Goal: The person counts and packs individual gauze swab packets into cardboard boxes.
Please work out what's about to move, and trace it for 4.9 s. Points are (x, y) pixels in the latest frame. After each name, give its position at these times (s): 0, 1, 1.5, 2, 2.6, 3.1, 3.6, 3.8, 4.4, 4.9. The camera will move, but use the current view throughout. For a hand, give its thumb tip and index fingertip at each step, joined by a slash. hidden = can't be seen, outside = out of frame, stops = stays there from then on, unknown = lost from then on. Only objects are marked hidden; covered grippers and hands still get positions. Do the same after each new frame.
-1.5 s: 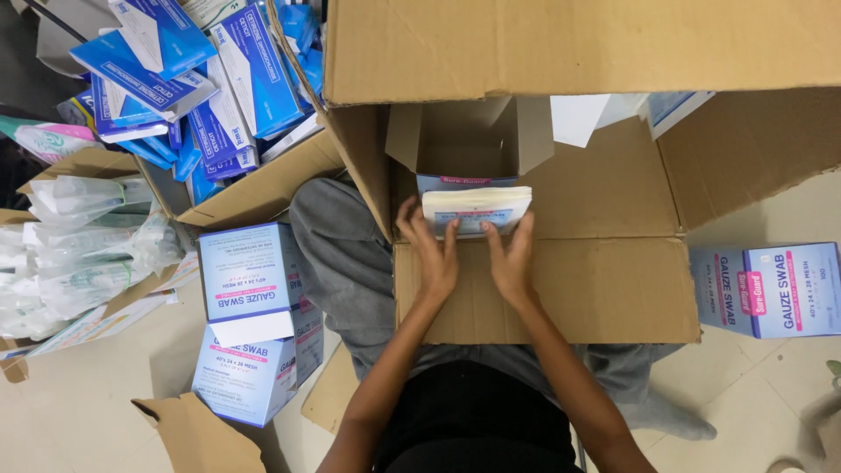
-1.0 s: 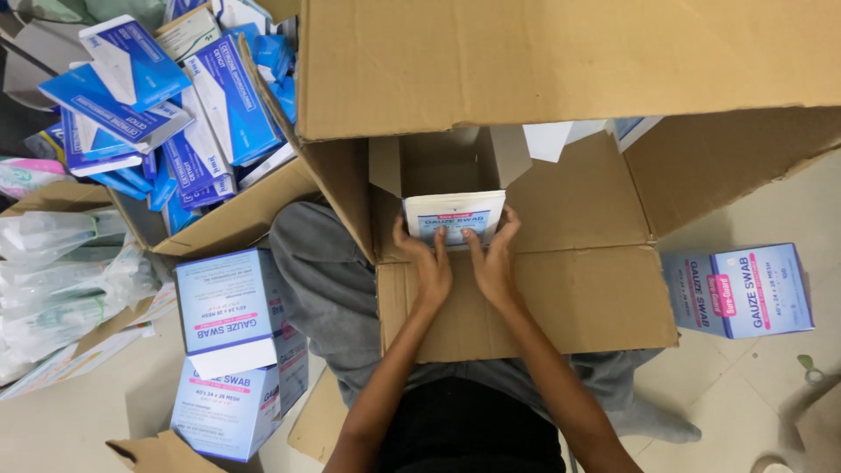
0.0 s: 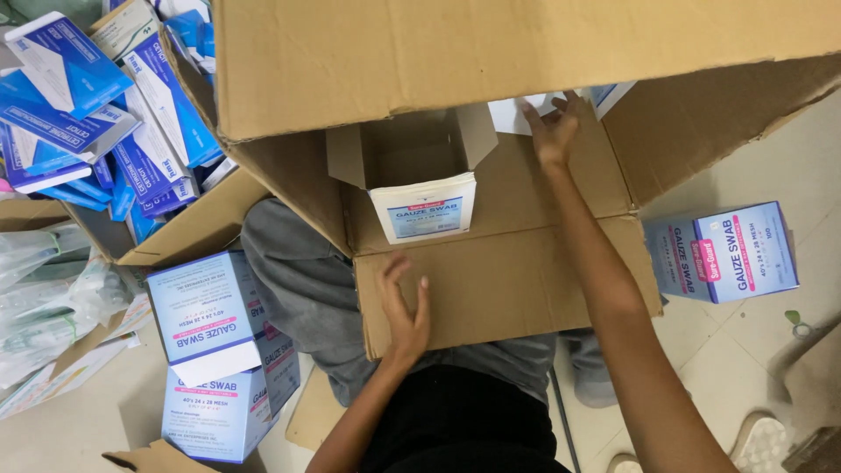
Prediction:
gauze swab packet: (526, 110) (490, 278) (460, 293) (481, 286) (456, 292) (458, 295) (447, 286) (448, 291) (375, 265) (464, 275)
gauze swab packet: hidden hidden hidden hidden hidden hidden hidden (518, 105) (523, 97) (574, 120)
left hand: (422, 279)/(410, 262) (450, 252)/(502, 250) (378, 270)/(464, 232) (360, 272)/(429, 225) (433, 264)/(478, 263) (395, 271)/(450, 260) (433, 292)/(433, 274) (432, 303)/(432, 284) (411, 250)/(419, 268) (420, 253)/(439, 253)
right hand: (523, 105)/(564, 86) (504, 315)/(497, 291) (477, 355)/(510, 299) (593, 290)/(534, 261) (476, 264)/(472, 239) (473, 263)/(488, 218) (528, 145)/(535, 131) (525, 98)/(546, 86) (528, 105)/(540, 109) (581, 145)/(590, 149)

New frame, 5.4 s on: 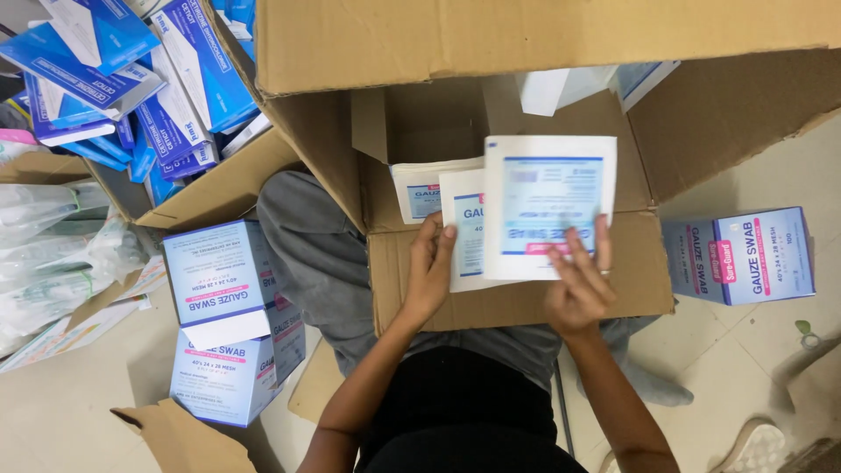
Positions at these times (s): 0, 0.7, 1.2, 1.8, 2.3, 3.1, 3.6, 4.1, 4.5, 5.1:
gauze swab packet: (470, 233) (448, 248) (468, 246) (448, 258) (433, 240) (446, 229) (448, 231) (430, 238) (455, 232) (463, 239)
gauze swab packet: (549, 208) (523, 229) (526, 274) (487, 217) (484, 231) (610, 227) (593, 246) (492, 229) (465, 232) (468, 243)
left hand: (454, 229)/(465, 219) (419, 228)/(435, 218) (477, 267)/(476, 232) (436, 234)/(431, 209) (435, 237)/(425, 212) (404, 235)/(415, 222) (401, 237)/(414, 227) (451, 248)/(440, 225) (435, 240)/(432, 220) (445, 248)/(434, 224)
right hand: (574, 259)/(558, 247) (569, 246)/(564, 253) (550, 231)/(532, 243) (520, 235)/(533, 199) (522, 232)/(535, 192) (586, 204)/(529, 195) (571, 215)/(529, 222) (538, 216)/(537, 216) (545, 158)/(546, 151) (539, 97)/(561, 98)

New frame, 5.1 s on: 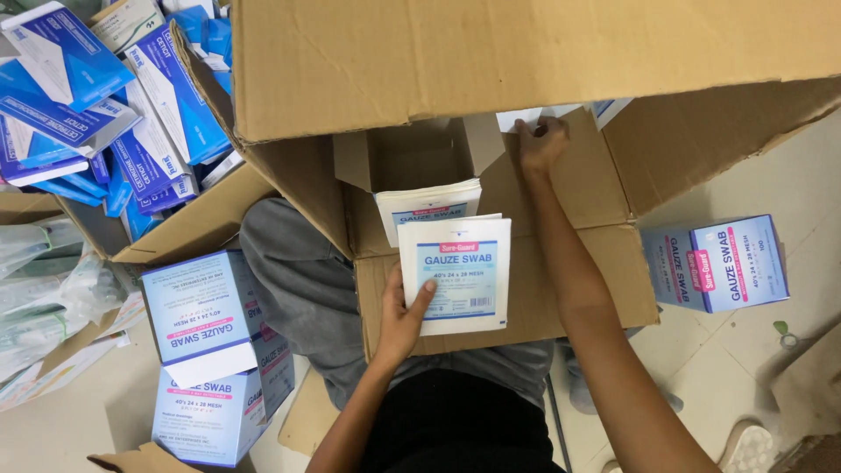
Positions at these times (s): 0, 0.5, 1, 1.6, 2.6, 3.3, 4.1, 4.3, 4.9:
gauze swab packet: (451, 273) (457, 287) (455, 283) (441, 275) (446, 282) (419, 272) (465, 274) stops
gauze swab packet: (456, 277) (460, 287) (456, 286) (441, 275) (450, 281) (424, 272) hidden hidden hidden
gauze swab packet: (532, 117) (573, 123) (531, 251) (490, 293) (546, 236) (492, 266) (475, 275) (477, 275) (470, 274)
left hand: (434, 284)/(421, 259) (436, 290)/(437, 265) (428, 273)/(457, 267) (444, 293)/(451, 285) (435, 292)/(399, 246) (430, 283)/(407, 257) (448, 289)/(429, 257) stops
right hand: (518, 121)/(539, 122) (591, 142)/(600, 143) (543, 313)/(554, 325) (560, 284)/(551, 280) (564, 259)/(561, 249) (510, 278)/(512, 267) (496, 283)/(521, 258) (500, 283)/(519, 258) (504, 285)/(520, 253)

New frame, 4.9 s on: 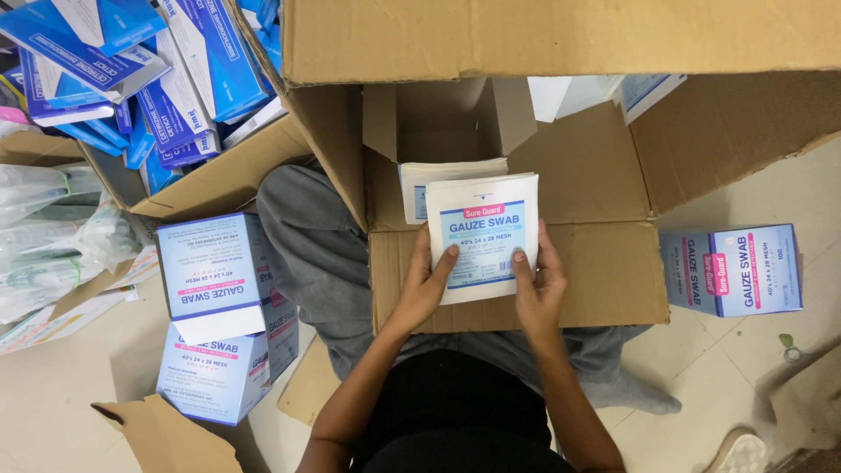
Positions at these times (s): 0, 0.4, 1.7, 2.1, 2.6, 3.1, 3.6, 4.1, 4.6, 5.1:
gauze swab packet: (482, 239) (474, 243) (467, 244) (435, 241) (428, 236) (486, 247) (481, 253) (481, 244) (474, 248) (484, 247)
gauze swab packet: (484, 240) (475, 243) (469, 245) (436, 243) (431, 240) (487, 249) hidden hidden hidden hidden
gauze swab packet: hidden hidden (591, 161) (508, 246) (495, 219) (572, 284) (504, 257) (501, 247) (514, 252) (534, 247)
left hand: (456, 248)/(445, 216) (452, 249)/(437, 220) (439, 248)/(424, 216) (436, 246)/(423, 212) (444, 244)/(412, 216) (442, 247)/(436, 217) (461, 258)/(453, 225) (451, 248)/(435, 216) (445, 248)/(426, 215) (438, 244)/(443, 226)
right hand: (517, 253)/(535, 224) (564, 194)/(564, 175) (620, 210)/(620, 198) (545, 292)/(516, 287) (526, 261)/(536, 238) (605, 221)/(608, 197) (496, 219)/(499, 191) (522, 246)/(548, 203) (536, 245)/(542, 226) (555, 243)/(558, 224)

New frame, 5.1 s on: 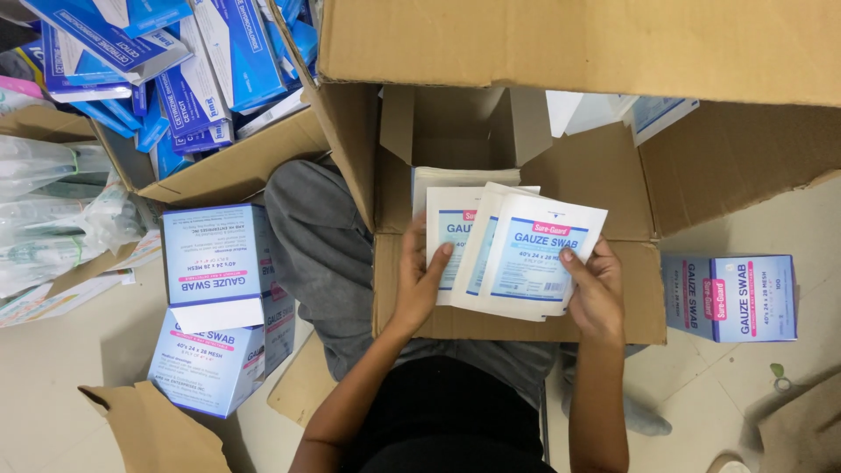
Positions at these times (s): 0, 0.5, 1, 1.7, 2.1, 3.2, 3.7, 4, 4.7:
gauze swab packet: (493, 251) (506, 257) (500, 253) (504, 256) (504, 254) (500, 257) (504, 264) (505, 263) (485, 273)
gauze swab packet: (543, 254) (546, 258) (551, 258) (545, 254) (533, 258) (530, 258) (520, 267) (515, 267) (489, 270)
left hand: (449, 244)/(454, 228) (475, 258)/(484, 255) (466, 254)/(450, 224) (478, 265)/(477, 231) (456, 253)/(463, 225) (443, 241)/(438, 212) (454, 248)/(447, 214) (472, 257)/(435, 208) (446, 259)/(450, 243)
right hand: (563, 251)/(566, 234) (566, 257)/(569, 239) (573, 255)/(575, 239) (569, 249)/(571, 237) (551, 253)/(561, 236) (550, 255)/(558, 237) (545, 257)/(550, 240) (540, 256)/(547, 239) (549, 110)/(575, 111)

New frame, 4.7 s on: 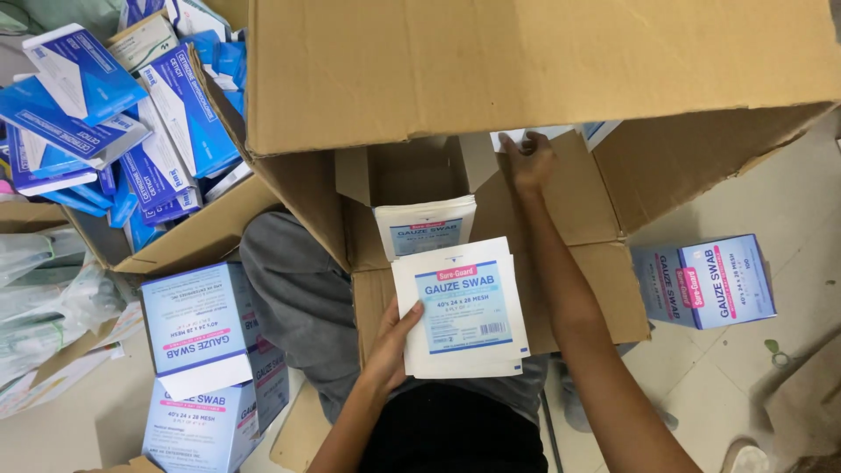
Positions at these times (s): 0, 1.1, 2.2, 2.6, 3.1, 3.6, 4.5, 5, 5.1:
gauze swab packet: (461, 311) (444, 315) (450, 311) (451, 307) (468, 325) (474, 313) stops
gauze swab packet: (464, 307) (431, 309) (448, 308) (455, 308) hidden hidden hidden hidden hidden
gauze swab packet: (523, 137) (496, 279) (499, 258) (520, 332) (481, 324) (488, 311) (502, 311) (516, 313) (518, 313)
left hand: (419, 305)/(423, 286) (427, 297)/(420, 271) (427, 303)/(416, 268) (424, 304)/(422, 273) (451, 322)/(445, 287) (431, 304)/(437, 282) (436, 306)/(439, 303) (428, 308)/(434, 283) (429, 307)/(433, 283)
right hand: (503, 137)/(527, 134) (538, 320)/(513, 323) (535, 286)/(548, 254) (545, 272)/(540, 238) (458, 304)/(445, 266) (514, 301)/(509, 287) (528, 300)/(523, 286) (541, 298)/(538, 281) (542, 300)/(539, 281)

